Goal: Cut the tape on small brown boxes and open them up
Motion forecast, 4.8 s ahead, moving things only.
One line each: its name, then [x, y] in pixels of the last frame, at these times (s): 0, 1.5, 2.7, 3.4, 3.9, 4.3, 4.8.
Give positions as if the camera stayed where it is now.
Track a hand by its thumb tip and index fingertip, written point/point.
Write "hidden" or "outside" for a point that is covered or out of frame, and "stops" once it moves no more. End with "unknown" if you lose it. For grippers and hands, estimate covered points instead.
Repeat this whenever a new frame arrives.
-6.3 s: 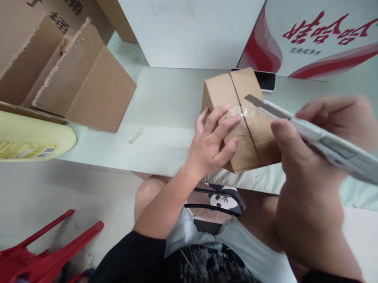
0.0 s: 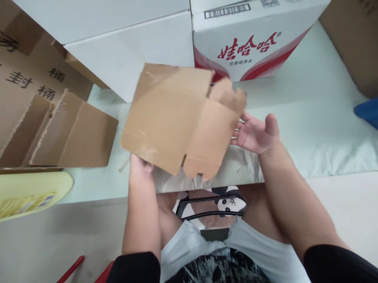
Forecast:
small brown cardboard box: [180, 119] hidden [305, 49] stops
small brown cardboard box: [74, 134] [74, 134] [46, 158] [173, 164] [171, 153] [176, 154] [157, 159]
left hand: [140, 128]/[155, 129] [178, 143]/[165, 153] [133, 172]/[113, 186] [143, 143]/[137, 156] [127, 149]/[105, 147] [162, 139]/[164, 128] unknown

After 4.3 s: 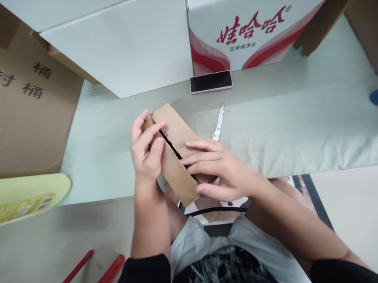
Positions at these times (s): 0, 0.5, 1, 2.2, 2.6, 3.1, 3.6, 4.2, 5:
small brown cardboard box: [174, 153] [154, 159] [144, 105] [175, 127] [172, 130] stops
right hand: [194, 195]/[185, 177] [197, 167]/[185, 136] [198, 179]/[179, 146] [206, 151]/[201, 157] [201, 154]/[197, 163] [200, 152]/[197, 163] stops

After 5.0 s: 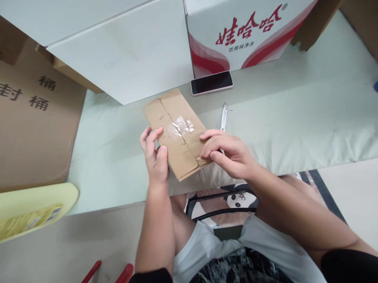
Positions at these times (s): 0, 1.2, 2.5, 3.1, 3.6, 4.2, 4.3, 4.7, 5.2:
small brown cardboard box: [177, 134] [179, 134] [183, 133] [171, 125] [178, 123] stops
left hand: [164, 146]/[161, 132] [164, 145]/[161, 132] [163, 146]/[164, 129] [157, 142]/[151, 127] [167, 146]/[161, 125] stops
right hand: [207, 152]/[206, 163] [208, 151]/[206, 163] [192, 182]/[187, 183] [209, 159]/[204, 160] [212, 148]/[207, 141] stops

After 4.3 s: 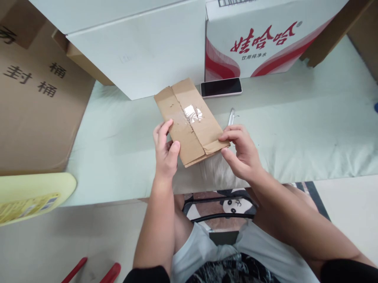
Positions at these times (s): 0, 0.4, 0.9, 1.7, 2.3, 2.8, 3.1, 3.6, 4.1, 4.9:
small brown cardboard box: [190, 122] [190, 122] [190, 123] [192, 122] [192, 122] [192, 123] [192, 122] [192, 123] [193, 122] [197, 118]
right hand: [221, 149]/[219, 142] [221, 150]/[219, 144] [221, 150]/[219, 145] [221, 149]/[220, 144] [221, 149]/[220, 144] [222, 150]/[221, 145] [223, 149]/[221, 145] [222, 150]/[220, 146] [223, 149]/[220, 145] [222, 137]/[207, 125]

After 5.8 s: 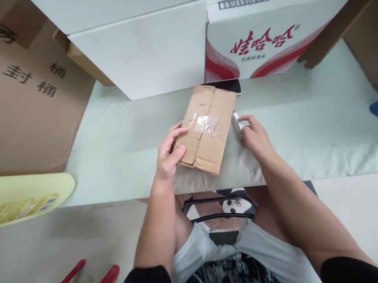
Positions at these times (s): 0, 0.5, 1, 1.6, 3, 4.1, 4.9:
small brown cardboard box: [206, 129] [217, 136] stops
white utility knife: [239, 123] [334, 101] [279, 139] [279, 139] [250, 159] [262, 151] [270, 140]
left hand: [184, 148]/[186, 132] [188, 146]/[192, 133] stops
right hand: [241, 132]/[238, 122] [332, 107]/[295, 88] [291, 127]/[288, 139] [286, 131]/[267, 148] [230, 163]/[226, 165] [238, 152]/[236, 155] [249, 136]/[242, 140]

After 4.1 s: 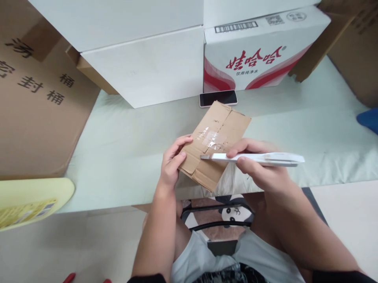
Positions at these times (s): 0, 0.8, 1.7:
white utility knife: [254, 158] [262, 148] [268, 152]
right hand: [232, 159]/[230, 162] [242, 143]/[236, 147] [231, 151]/[231, 150]

